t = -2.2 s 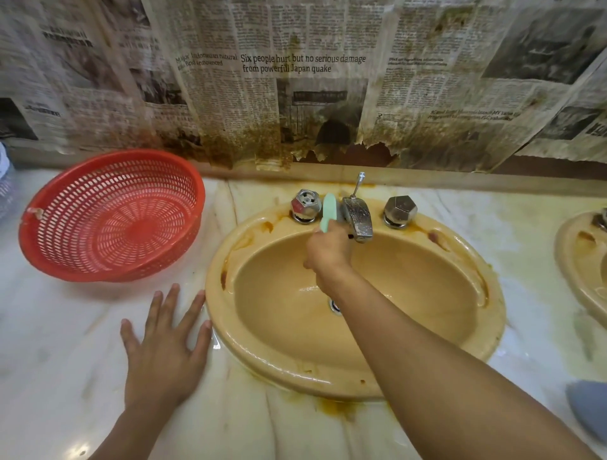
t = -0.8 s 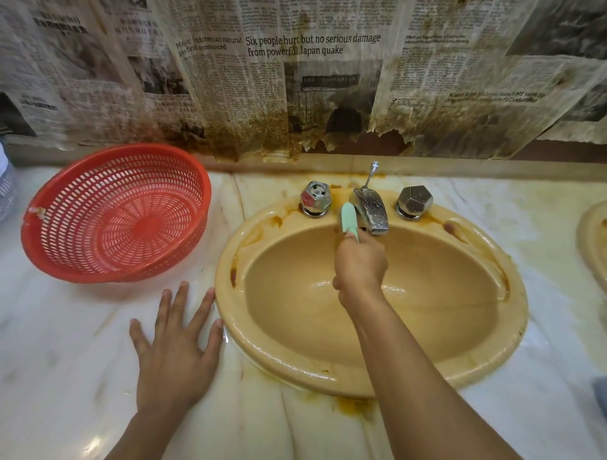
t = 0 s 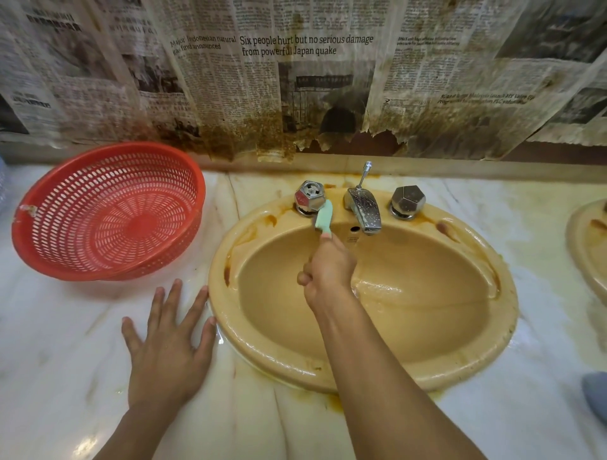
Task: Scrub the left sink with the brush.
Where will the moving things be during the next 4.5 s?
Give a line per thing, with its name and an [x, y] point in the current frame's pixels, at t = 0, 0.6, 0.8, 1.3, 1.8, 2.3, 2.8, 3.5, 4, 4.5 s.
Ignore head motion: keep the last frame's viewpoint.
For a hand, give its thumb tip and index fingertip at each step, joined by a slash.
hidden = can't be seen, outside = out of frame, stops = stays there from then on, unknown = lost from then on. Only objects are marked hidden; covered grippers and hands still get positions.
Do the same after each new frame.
mint green scrub brush: [324, 219] [326, 221] [327, 214] [315, 189] [305, 178] [312, 230] [309, 225] [285, 204] [330, 205] [336, 208]
right hand: [324, 237]/[315, 226] [331, 235]/[320, 232] [329, 221]/[328, 227] [329, 196]/[328, 198] [320, 184]/[318, 188] [322, 247]/[324, 235] [318, 238]/[316, 217] [294, 222]/[291, 215] [332, 218]/[323, 212] [321, 218]/[322, 223]

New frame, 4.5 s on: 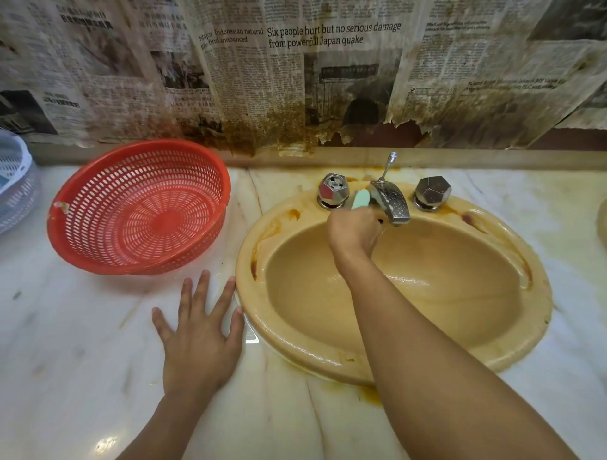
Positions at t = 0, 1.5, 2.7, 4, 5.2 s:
mint green scrub brush: [361, 200] [357, 218] [423, 186] [316, 202] [287, 210]
right hand: [347, 210]/[347, 215] [349, 237]/[354, 231] [441, 193]/[433, 194] [328, 225]/[323, 220] [301, 217]/[299, 223]

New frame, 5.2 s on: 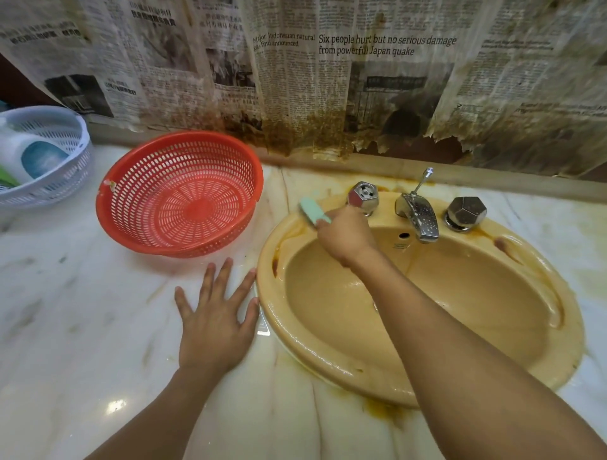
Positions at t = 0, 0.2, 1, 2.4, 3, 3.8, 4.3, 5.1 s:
mint green scrub brush: [315, 212] [339, 213] [275, 274] [285, 333] [301, 314] [348, 355] [319, 360] [343, 374]
left hand: [253, 297]/[249, 265] [253, 297]/[249, 265] [244, 297]/[243, 272] [231, 299]/[237, 273] [231, 300]/[238, 274] [226, 299]/[239, 280] [344, 364]/[339, 402] [336, 391]/[311, 390]
right hand: [328, 221]/[325, 227] [352, 221]/[347, 227] [292, 280]/[287, 283] [308, 336]/[305, 339] [322, 318]/[311, 313] [373, 371]/[359, 359] [335, 414]/[317, 390] outside/[588, 440]

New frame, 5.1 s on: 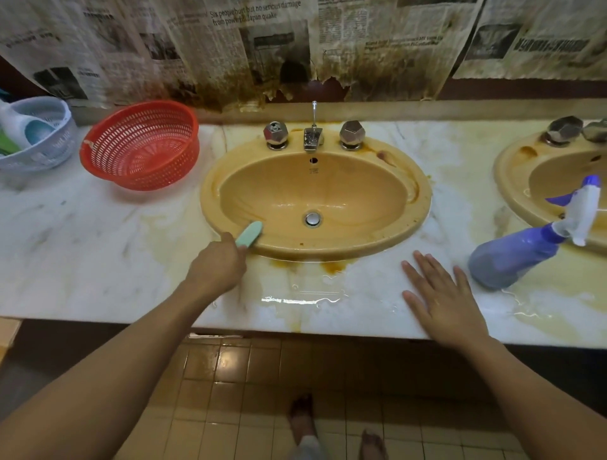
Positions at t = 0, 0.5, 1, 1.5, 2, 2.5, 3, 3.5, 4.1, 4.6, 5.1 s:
mint green scrub brush: [249, 236] [265, 238] [281, 241] [370, 242] [414, 224] [437, 203] [436, 178] [398, 164] [404, 166] [367, 151] [378, 139]
left hand: [241, 243]/[229, 249] [257, 242]/[252, 245] [275, 251]/[269, 241] [355, 248]/[352, 239] [403, 230]/[395, 227] [428, 202]/[418, 201] [426, 181]/[421, 180] [393, 167]/[388, 160] [393, 169]/[391, 165] [364, 171]/[357, 171] [379, 147]/[387, 155]
right hand: [411, 289]/[410, 258] [419, 294]/[413, 262] [419, 293]/[413, 261] [423, 289]/[421, 258] [431, 285]/[427, 258] [432, 282]/[427, 259] [432, 278]/[430, 251] stops

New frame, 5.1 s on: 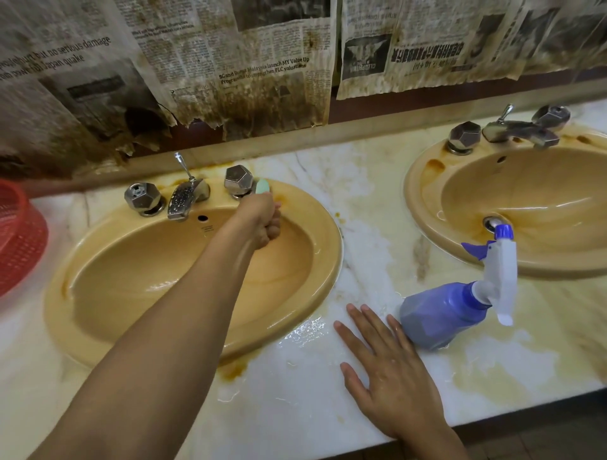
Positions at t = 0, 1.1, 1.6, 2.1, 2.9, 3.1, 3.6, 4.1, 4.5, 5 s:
mint green scrub brush: [263, 188] [256, 199] [257, 198] [265, 192] [256, 177] [307, 208] [290, 206] [282, 196] [259, 186] [292, 221]
left hand: [268, 195]/[277, 205] [270, 204]/[280, 209] [262, 203]/[269, 215] [271, 200]/[273, 212] [270, 199]/[274, 191] [313, 219]/[319, 233] [288, 213]/[290, 228] [277, 197]/[279, 213] [264, 195]/[270, 210] [298, 232]/[299, 248]

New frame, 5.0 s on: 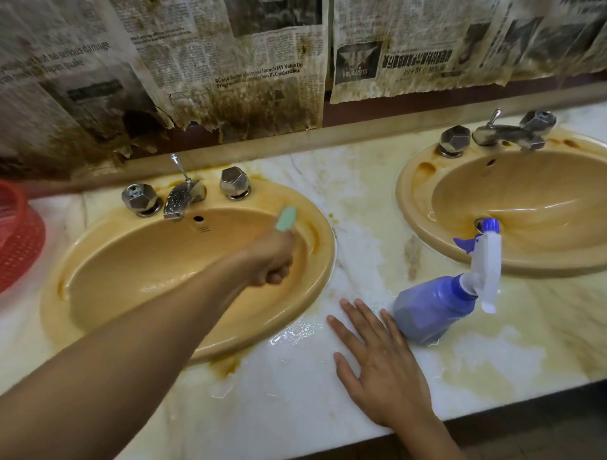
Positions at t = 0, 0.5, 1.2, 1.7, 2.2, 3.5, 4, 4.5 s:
mint green scrub brush: [285, 221] [310, 257] [191, 343] [169, 363] [133, 383] [315, 361] stops
left hand: [292, 232]/[292, 247] [310, 271]/[305, 292] [197, 378]/[209, 385] [167, 396]/[184, 403] [129, 420]/[139, 429] [233, 394]/[233, 392] [43, 384]/[29, 381] [42, 384]/[39, 362]
right hand: [338, 352]/[334, 312] [339, 352]/[334, 313] [338, 354]/[332, 314] [322, 374]/[318, 336] [322, 375]/[315, 336] [371, 372]/[362, 340] [288, 308]/[296, 288] [332, 341]/[322, 317]

